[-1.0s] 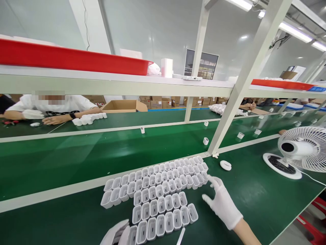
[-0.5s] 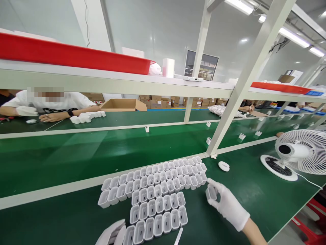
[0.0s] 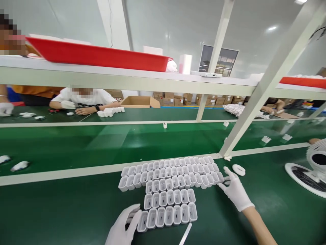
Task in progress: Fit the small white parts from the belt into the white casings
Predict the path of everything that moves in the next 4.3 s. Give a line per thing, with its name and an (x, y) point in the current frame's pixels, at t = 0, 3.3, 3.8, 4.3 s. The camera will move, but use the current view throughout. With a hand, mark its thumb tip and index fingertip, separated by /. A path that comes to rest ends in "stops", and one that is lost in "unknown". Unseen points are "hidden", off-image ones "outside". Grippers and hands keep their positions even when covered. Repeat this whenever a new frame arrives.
left hand: (138, 209)/(138, 207) (116, 184)/(100, 182) (110, 179)/(129, 166) (120, 173)/(122, 164)

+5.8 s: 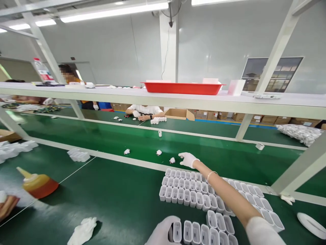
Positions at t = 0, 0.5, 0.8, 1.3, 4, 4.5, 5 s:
white plastic casing: (175, 222) (170, 216) (183, 225) (183, 226) hidden hidden hidden
small white part: (172, 161) (179, 164) (201, 213) (200, 216) hidden hidden hidden
small white part: (159, 152) (159, 152) (159, 152) (159, 152) (206, 162) (205, 178) (202, 223)
right hand: (179, 161)/(179, 159) (177, 171)/(177, 164) (199, 236)/(191, 213) (201, 236)/(192, 222) (203, 152)/(204, 149) unknown

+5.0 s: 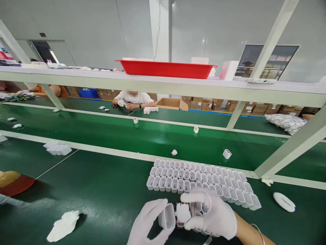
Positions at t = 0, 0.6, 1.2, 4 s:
small white part: (174, 152) (174, 152) (174, 152) (217, 159)
left hand: (166, 218)/(168, 205) (161, 223)/(169, 205) (164, 228)/(174, 210) (171, 218)/(170, 201)
right hand: (184, 231)/(178, 201) (181, 231)/(180, 220) (178, 237)/(182, 226) (210, 156)/(211, 153)

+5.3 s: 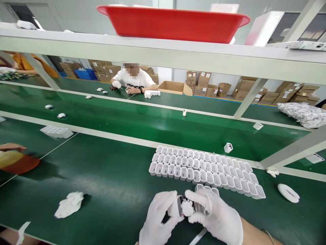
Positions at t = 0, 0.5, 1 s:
white plastic casing: (175, 207) (174, 208) (181, 220)
left hand: (175, 208)/(176, 195) (174, 210)/(175, 196) (178, 224)/(182, 207)

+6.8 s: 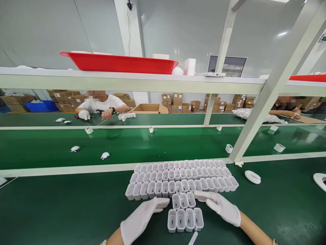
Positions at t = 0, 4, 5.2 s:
white plastic casing: (172, 220) (160, 204) (154, 199)
small white part: (105, 156) (158, 161) (162, 196)
left hand: (157, 197)/(171, 201) (162, 213)/(164, 199) (154, 204)/(158, 185)
right hand: (204, 199)/(192, 193) (161, 168)/(166, 160) (170, 201)/(164, 187)

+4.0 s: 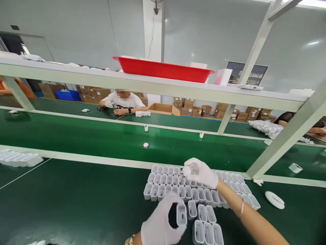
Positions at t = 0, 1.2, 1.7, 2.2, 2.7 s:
white plastic casing: (181, 214) (177, 209) (177, 209) (179, 214) (183, 224)
small white part: (186, 171) (190, 209) (190, 209) (186, 213) (191, 222)
left hand: (181, 224)/(184, 209) (174, 213)/(181, 195) (174, 212)/(183, 195) (174, 215)/(182, 199) (179, 228)/(182, 207)
right hand: (183, 176)/(186, 168) (191, 214)/(188, 199) (193, 214)/(189, 205) (182, 233)/(180, 208) (185, 225)/(171, 198)

